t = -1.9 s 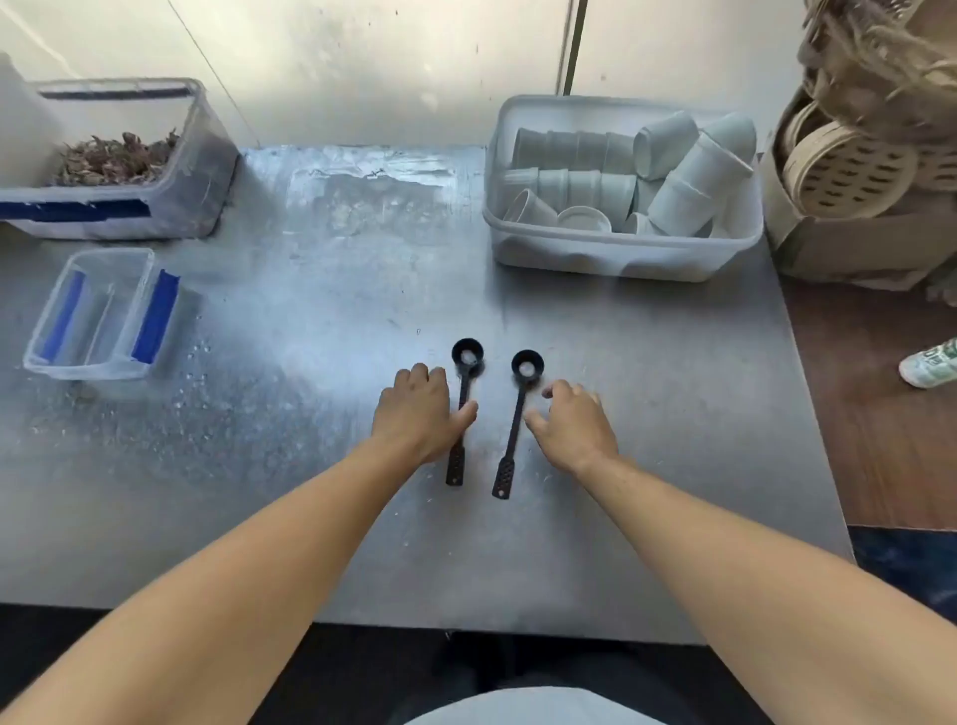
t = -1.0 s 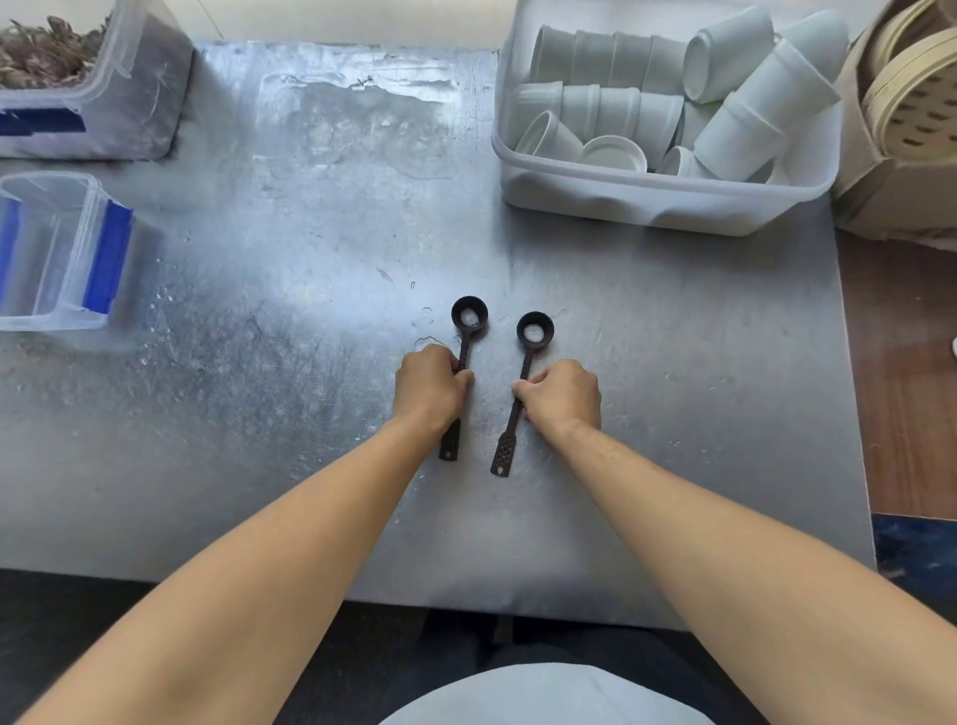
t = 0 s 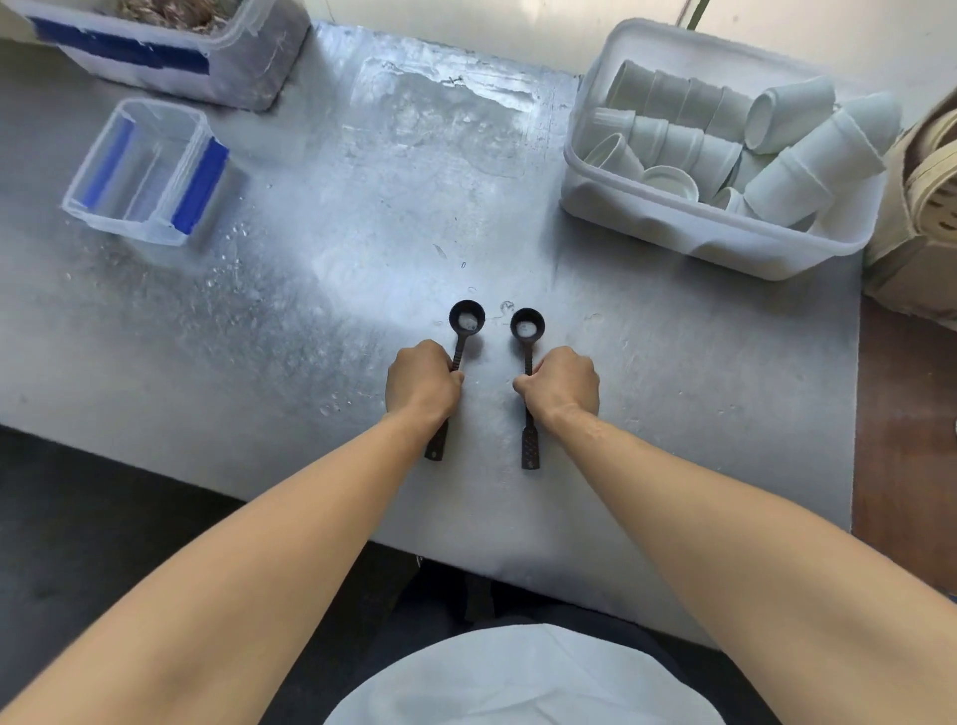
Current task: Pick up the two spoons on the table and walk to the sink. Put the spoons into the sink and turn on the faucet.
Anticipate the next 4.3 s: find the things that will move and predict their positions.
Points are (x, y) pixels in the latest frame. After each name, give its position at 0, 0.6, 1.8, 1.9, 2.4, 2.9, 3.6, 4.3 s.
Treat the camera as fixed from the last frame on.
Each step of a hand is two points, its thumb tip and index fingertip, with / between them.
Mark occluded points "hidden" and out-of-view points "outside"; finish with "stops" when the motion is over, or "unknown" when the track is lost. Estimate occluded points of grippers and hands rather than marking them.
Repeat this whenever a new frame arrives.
dark brown measuring spoon: (529, 386) (341, 435) outside outside outside outside outside outside
dark brown measuring spoon: (452, 378) (264, 469) outside outside outside outside outside outside
left hand: (447, 381)/(436, 394) (255, 466)/(257, 479) outside outside outside outside outside outside
right hand: (528, 385)/(535, 388) (346, 427)/(349, 427) outside outside outside outside outside outside

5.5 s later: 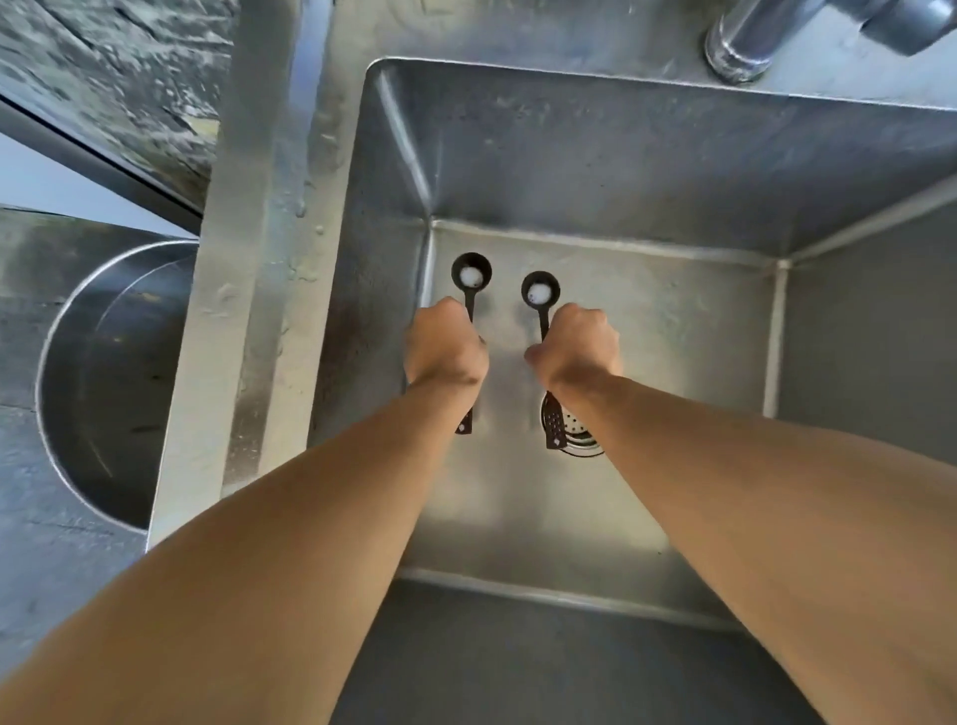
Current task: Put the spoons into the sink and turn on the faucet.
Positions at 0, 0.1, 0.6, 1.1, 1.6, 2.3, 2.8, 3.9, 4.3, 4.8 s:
dark brown measuring spoon: (547, 357) (541, 351) (502, 317) (496, 314) (496, 317) stops
dark brown measuring spoon: (468, 342) (463, 334) (461, 314) stops
chrome faucet lever handle: (915, 21) (915, 21) (915, 21) (915, 21) (915, 21) (915, 21) (915, 21) outside stops
left hand: (460, 335)/(460, 340) (456, 329)/(456, 332) (439, 309)/(445, 306) (444, 310)/(451, 311) (446, 308)/(453, 311) (520, 323)/(508, 287) (590, 247)/(594, 162) (647, 156)/(679, 21) (632, 167)/(684, 18) (644, 175)/(686, 19)
right hand: (550, 349)/(555, 344) (543, 343)/(547, 337) (498, 309)/(509, 304) (492, 307)/(507, 301) (492, 309)/(506, 308) (568, 319)/(591, 292) (770, 238)/(814, 151) outside/(954, 56) outside outside

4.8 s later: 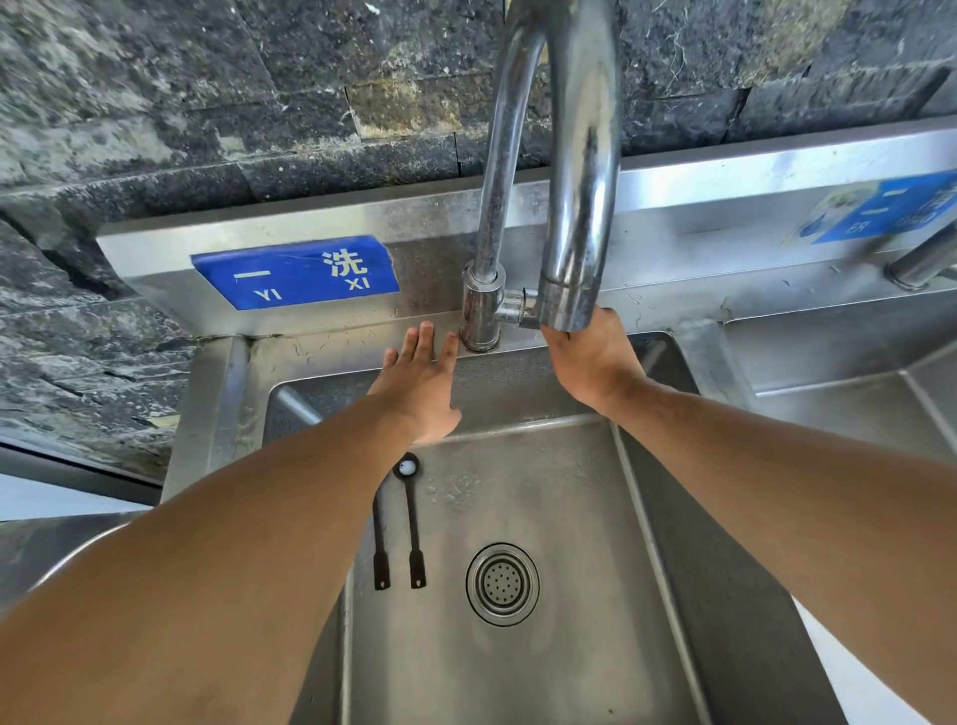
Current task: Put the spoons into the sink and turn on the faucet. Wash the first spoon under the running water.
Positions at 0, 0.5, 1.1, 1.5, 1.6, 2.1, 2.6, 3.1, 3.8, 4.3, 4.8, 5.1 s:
dark brown measuring spoon: (413, 519) (413, 519) (413, 519) (413, 519) (413, 519) (413, 519) (413, 519) (409, 515) (425, 522) (454, 548) (482, 592) (483, 585)
left hand: (456, 405)/(449, 326) (460, 405)/(450, 325) (461, 408)/(450, 326) (459, 406)/(451, 327) (460, 405)/(449, 328) (400, 515)/(402, 479) (392, 557)/(392, 556) (410, 536)/(409, 535) (426, 544)/(428, 540) (457, 572)/(453, 557) (484, 619)/(482, 604) (496, 651)/(512, 636)
right hand: (551, 310)/(554, 339) (556, 313)/(555, 337) (565, 317)/(558, 339) (553, 316)/(549, 338) (550, 324)/(550, 342) (497, 444)/(490, 449) (446, 505)/(444, 506) (421, 522)/(423, 520) (427, 530)/(429, 527) (457, 552)/(458, 551) (486, 591)/(481, 602) (486, 573)/(485, 593)

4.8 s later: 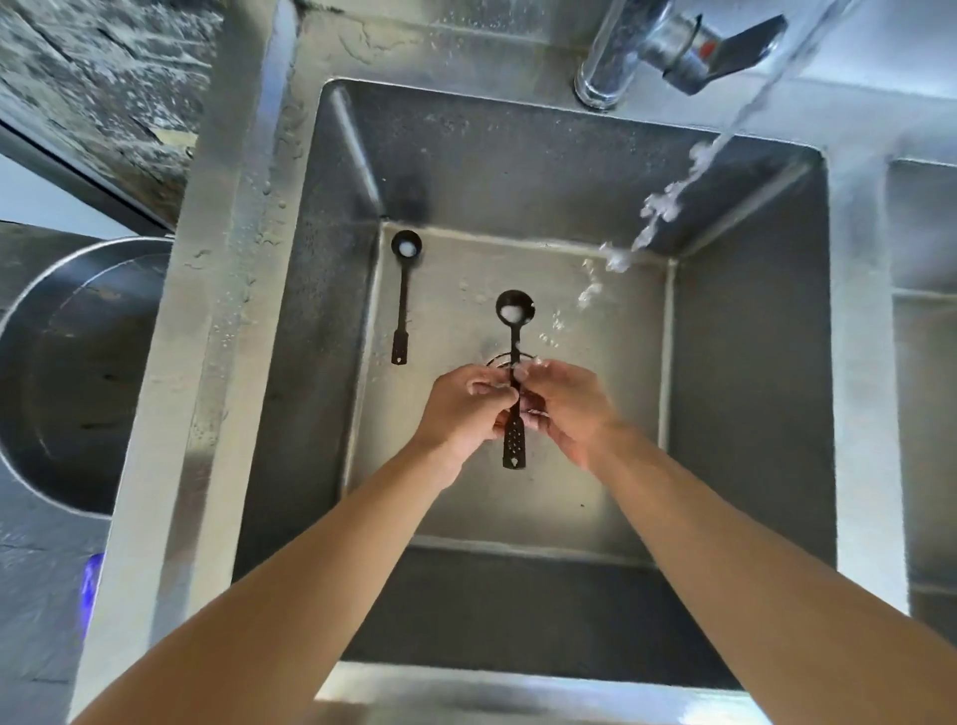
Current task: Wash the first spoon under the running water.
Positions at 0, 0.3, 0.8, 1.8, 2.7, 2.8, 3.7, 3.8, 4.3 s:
dark brown measuring spoon: (514, 377) (523, 367) (541, 325) (546, 379) (561, 413) (565, 418) (581, 435) (581, 432) (568, 443)
left hand: (514, 398)/(514, 385) (524, 423)/(544, 414) (525, 396)/(538, 408) (533, 346)/(559, 375) (518, 346)/(536, 349) (523, 352)/(535, 354) (522, 347)/(517, 369) (516, 346)/(533, 361) (530, 373)/(556, 353)
right hand: (519, 377)/(510, 386) (526, 359)/(522, 375) (536, 335)/(521, 337) (549, 391)/(529, 397) (577, 440)/(555, 450) (583, 443)/(561, 451) (599, 454)/(577, 462) (596, 449)/(574, 457) (577, 454)/(554, 464)

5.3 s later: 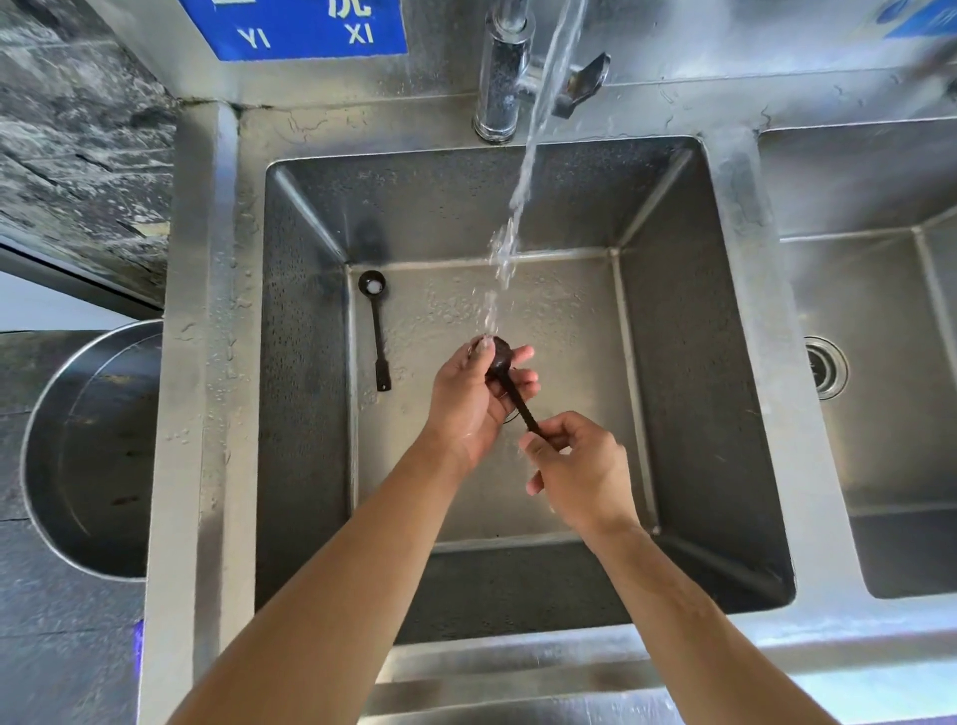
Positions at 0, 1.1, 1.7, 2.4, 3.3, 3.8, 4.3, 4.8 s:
dark brown measuring spoon: (531, 422) (524, 432) (529, 425) (502, 414) (447, 316) (509, 387) (576, 397) (587, 351)
left hand: (488, 343)/(501, 349) (480, 394)/(494, 363) (469, 376)/(474, 393) (466, 355)/(501, 368) (436, 304)/(433, 292) (513, 382)/(514, 373) (570, 401)/(580, 391) (588, 361)/(589, 349)
right hand: (526, 432)/(532, 441) (528, 441)/(528, 464) (539, 435)/(541, 456) (521, 431)/(512, 432) (486, 383)/(476, 353) (532, 429)/(536, 411) (590, 421)/(587, 436) (603, 391)/(607, 392)

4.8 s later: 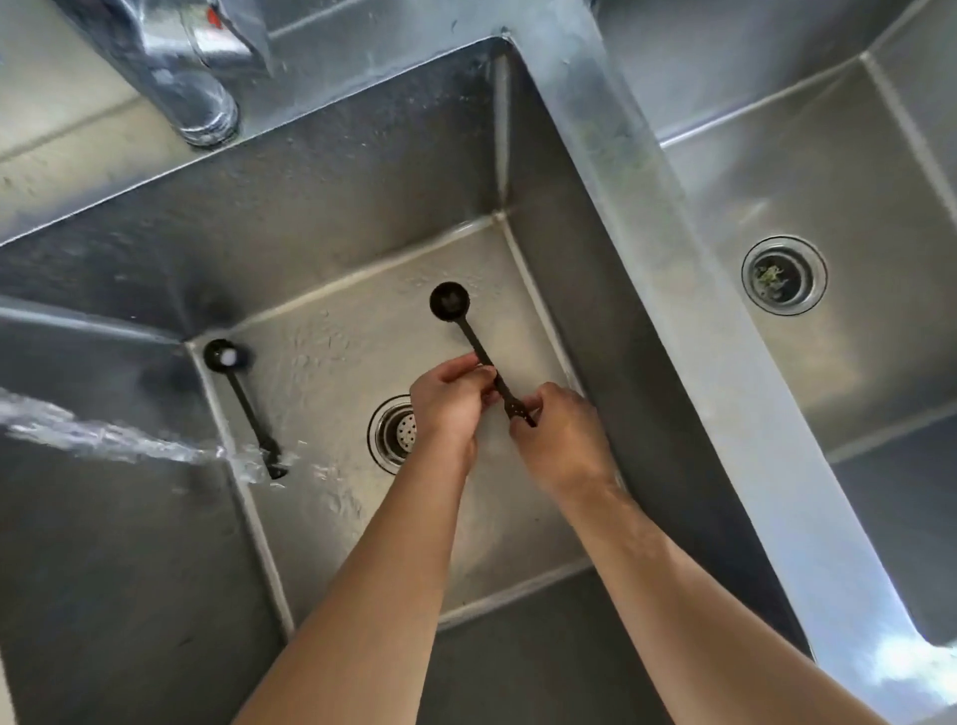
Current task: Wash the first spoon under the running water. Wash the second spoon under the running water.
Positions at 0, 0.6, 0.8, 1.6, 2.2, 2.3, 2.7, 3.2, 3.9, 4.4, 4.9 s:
dark brown measuring spoon: (487, 360) (494, 300) (499, 297) stops
dark brown measuring spoon: (248, 408) (248, 408) (248, 408) (248, 408) (248, 408) (248, 408) (248, 408) (248, 408) (251, 405) (273, 397) (310, 430)
left hand: (492, 374)/(488, 358) (497, 316)/(494, 302) (495, 310)/(496, 295) (486, 321)/(483, 313) (408, 490)/(424, 488) (389, 506)/(400, 502) (309, 519)/(321, 507) (273, 480)/(277, 463) (258, 432)/(256, 427) (298, 410)/(289, 412) (323, 444)/(321, 456)
right hand: (518, 410)/(525, 405) (517, 348)/(521, 343) (515, 348)/(517, 339) (515, 358)/(522, 337) (406, 416)/(414, 395) (379, 419)/(387, 401) (351, 424)/(351, 438) (309, 423)/(300, 423) (277, 400)/(279, 399) (275, 402)/(278, 402) (309, 438)/(322, 435)

